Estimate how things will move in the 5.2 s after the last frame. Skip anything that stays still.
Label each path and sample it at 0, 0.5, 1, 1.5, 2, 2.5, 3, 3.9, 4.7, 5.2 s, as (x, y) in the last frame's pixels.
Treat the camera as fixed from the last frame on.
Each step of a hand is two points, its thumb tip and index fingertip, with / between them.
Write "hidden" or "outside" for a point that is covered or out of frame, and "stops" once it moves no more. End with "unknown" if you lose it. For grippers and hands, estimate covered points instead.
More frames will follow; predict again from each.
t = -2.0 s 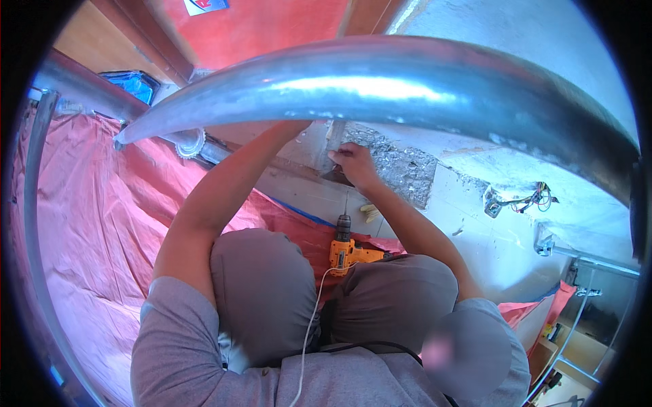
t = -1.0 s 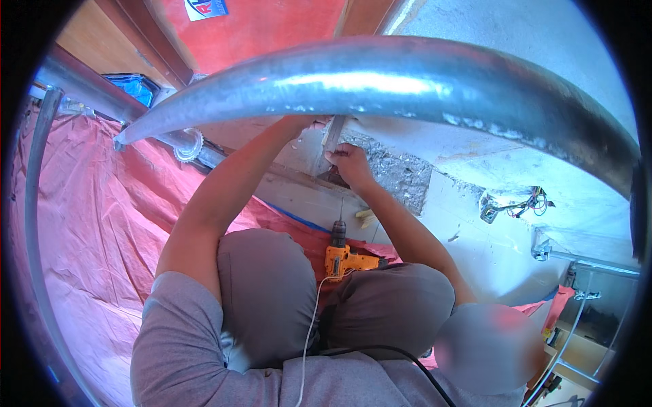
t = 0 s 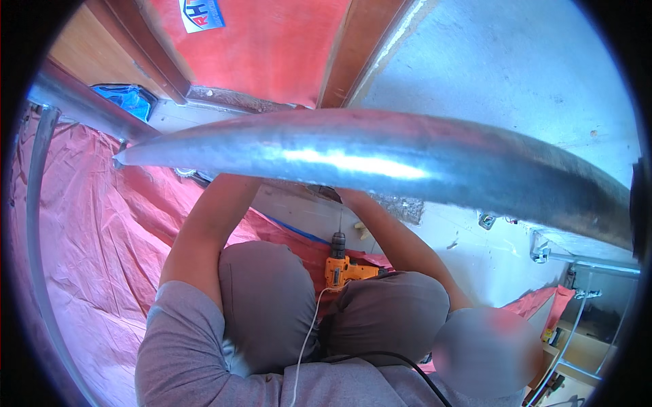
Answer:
metal try square: (328, 192) (337, 151) (333, 144) (334, 135) (330, 128) stops
left hand: (322, 129)/(317, 116) (332, 132)/(324, 115) (332, 137)/(321, 119) (332, 136)/(322, 118) (330, 136)/(321, 116) (329, 138)/(322, 116) stops
right hand: (321, 165)/(321, 165) (335, 164)/(336, 168) (337, 159)/(341, 170) (337, 154)/(336, 160) stops

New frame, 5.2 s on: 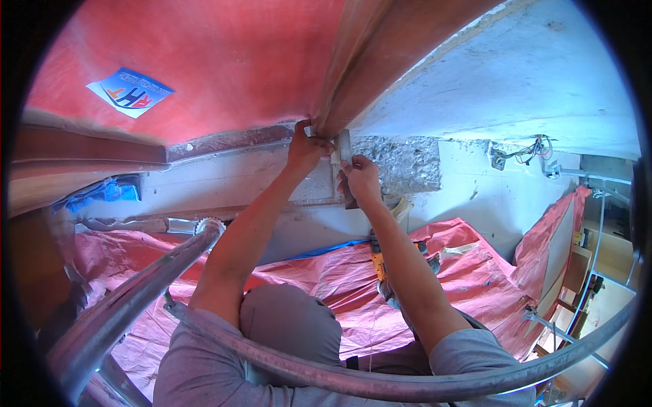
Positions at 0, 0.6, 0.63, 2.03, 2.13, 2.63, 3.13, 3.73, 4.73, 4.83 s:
orange cordless drill: (378, 263) (378, 263) (378, 263) (378, 263) (378, 263) (383, 251) (318, 236) (332, 244) (306, 235) (302, 236)
metal try square: (345, 169) (329, 246) (327, 247) (320, 247) stops
left hand: (328, 149)/(311, 124) (332, 146)/(307, 118) (330, 147)/(305, 119) (344, 208)/(336, 191) (379, 247)/(379, 231) (405, 256)/(410, 238) (350, 249)/(353, 229) (346, 252)/(345, 258) (341, 226)/(342, 222) (338, 226)/(339, 220)
right hand: (343, 162)/(343, 167) (331, 226)/(339, 225) (331, 225)/(339, 223) (335, 146)/(336, 145) stops

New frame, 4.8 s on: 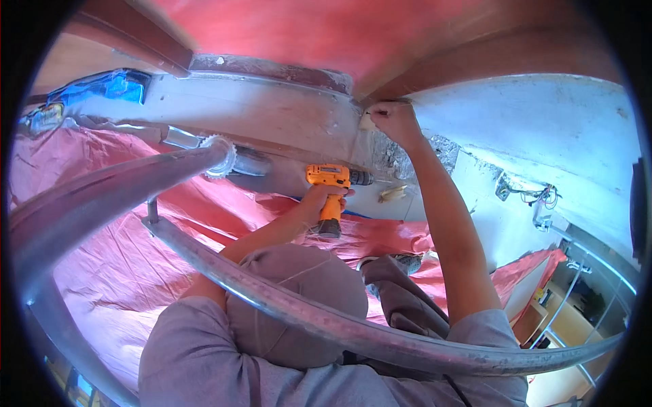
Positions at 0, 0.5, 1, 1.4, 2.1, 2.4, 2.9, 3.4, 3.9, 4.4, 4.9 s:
orange cordless drill: (331, 183) (299, 128) (288, 115) (285, 115) (286, 109) (288, 109) (290, 111) (289, 112) (289, 113) (294, 106) (293, 106)
left hand: (346, 192)/(346, 187) (312, 145)/(315, 130) (308, 121)/(307, 113) (303, 123)/(304, 114) (300, 116)/(302, 110) (301, 116)/(302, 111) (302, 118)/(304, 114) (301, 118)/(303, 114) (301, 118)/(303, 113) (297, 106)/(300, 105) (297, 104)/(300, 105)

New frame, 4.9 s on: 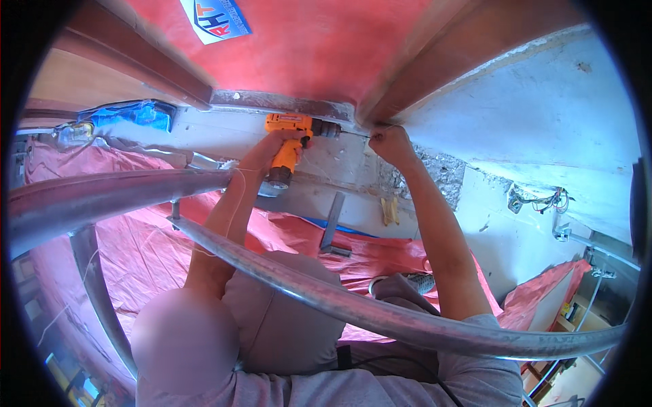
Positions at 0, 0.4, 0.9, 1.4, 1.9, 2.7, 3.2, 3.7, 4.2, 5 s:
orange cordless drill: (292, 133) (290, 133) (296, 135) (288, 131) (287, 139) (289, 140) (283, 147) stops
small dark screw: hidden hidden hidden hidden hidden hidden (378, 163) (359, 175) (363, 183) (377, 194)
left hand: (303, 133)/(306, 133) (304, 133)/(307, 134) (308, 135)/(311, 137) (304, 131)/(306, 131) (300, 135)/(300, 137) (308, 146)/(302, 144) (310, 148)/(296, 138) (355, 169)/(355, 163) (360, 181)/(361, 170) (372, 190)/(371, 177)
right hand: (373, 138)/(373, 137) (374, 138)/(373, 135) (373, 137)/(372, 136) (374, 138)/(373, 137) (373, 137)/(373, 136) (378, 138)/(377, 134) (381, 161)/(379, 161) (364, 173)/(362, 172) (367, 187)/(366, 182) (381, 196)/(382, 194)

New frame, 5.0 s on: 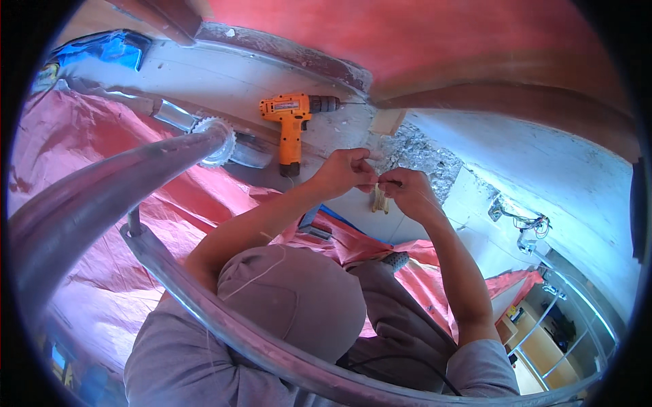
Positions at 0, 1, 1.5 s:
orange cordless drill: (290, 114) (294, 111) (301, 99)
small dark screw: (379, 182) (393, 158) (404, 142)
left hand: (375, 177)/(374, 159) (311, 137)/(292, 112) (300, 121)/(285, 75)
right hand: (383, 186)/(383, 182) (397, 161)/(397, 157) (407, 147)/(408, 143)

